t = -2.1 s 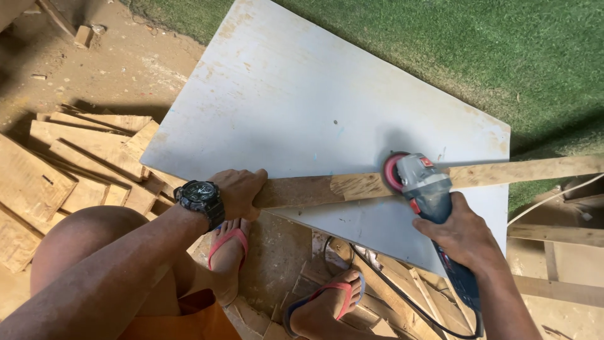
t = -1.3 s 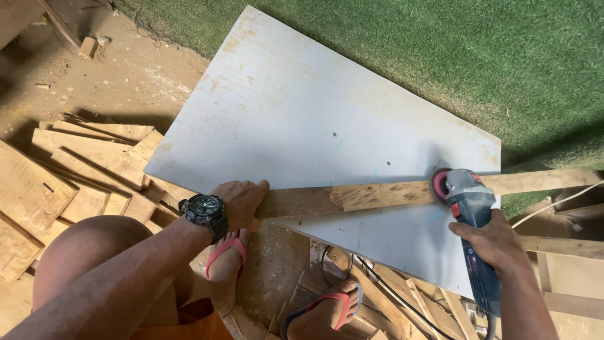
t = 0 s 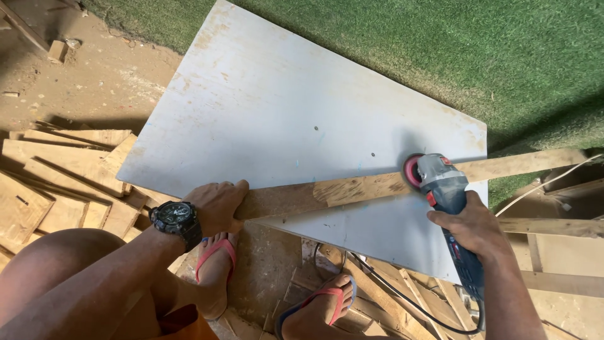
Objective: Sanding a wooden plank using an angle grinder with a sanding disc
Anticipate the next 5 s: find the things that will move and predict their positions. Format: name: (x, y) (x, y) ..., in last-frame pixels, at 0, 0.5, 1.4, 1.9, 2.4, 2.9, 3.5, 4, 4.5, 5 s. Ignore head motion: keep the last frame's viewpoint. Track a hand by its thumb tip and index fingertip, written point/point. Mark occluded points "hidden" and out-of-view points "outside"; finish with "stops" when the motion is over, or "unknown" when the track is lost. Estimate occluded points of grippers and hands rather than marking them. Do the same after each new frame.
blue angle grinder with pink sanding disc: (447, 196) (463, 201) (466, 204) (438, 206) (463, 213) (430, 214) (411, 212) (398, 207) (384, 217) (389, 226)
right hand: (430, 214)/(459, 204) (441, 215)/(474, 206) (443, 214)/(469, 209) (420, 225)/(445, 213) (441, 229)/(472, 218) (413, 234)/(438, 223) (394, 233)/(420, 218) (381, 231)/(406, 216) (369, 242)/(396, 226) (373, 252)/(401, 234)

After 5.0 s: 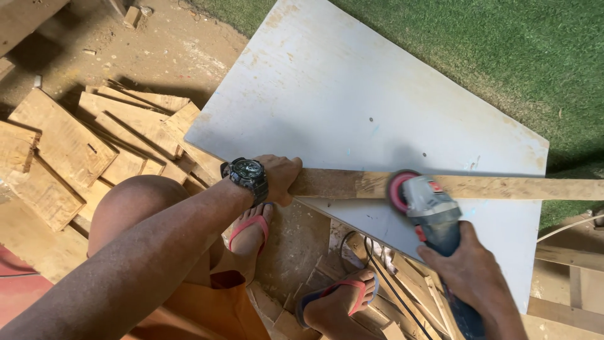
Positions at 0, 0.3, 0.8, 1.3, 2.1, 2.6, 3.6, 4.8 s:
blue angle grinder with pink sanding disc: (439, 227) (450, 224) (473, 223) (467, 218) (501, 217) (467, 212) (491, 224) (445, 217)
right hand: (419, 249)/(449, 238) (429, 244)/(458, 237) (449, 242)/(475, 231) (444, 237)/(473, 226) (475, 229)/(510, 225) (448, 231)/(474, 225) (468, 240)/(495, 231) (424, 239)/(457, 227)

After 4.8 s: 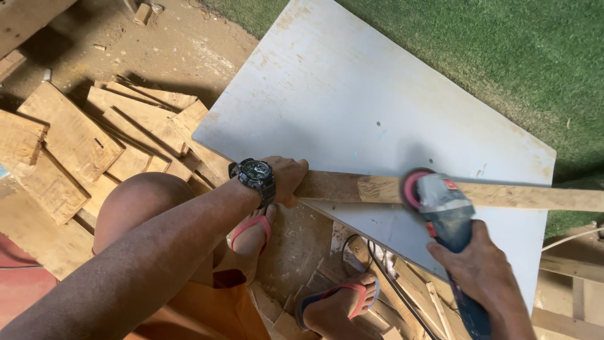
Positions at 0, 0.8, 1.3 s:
blue angle grinder with pink sanding disc: (450, 224) (450, 228) (492, 240)
right hand: (428, 245)/(462, 235) (429, 249)/(457, 240) (468, 255)/(497, 255)

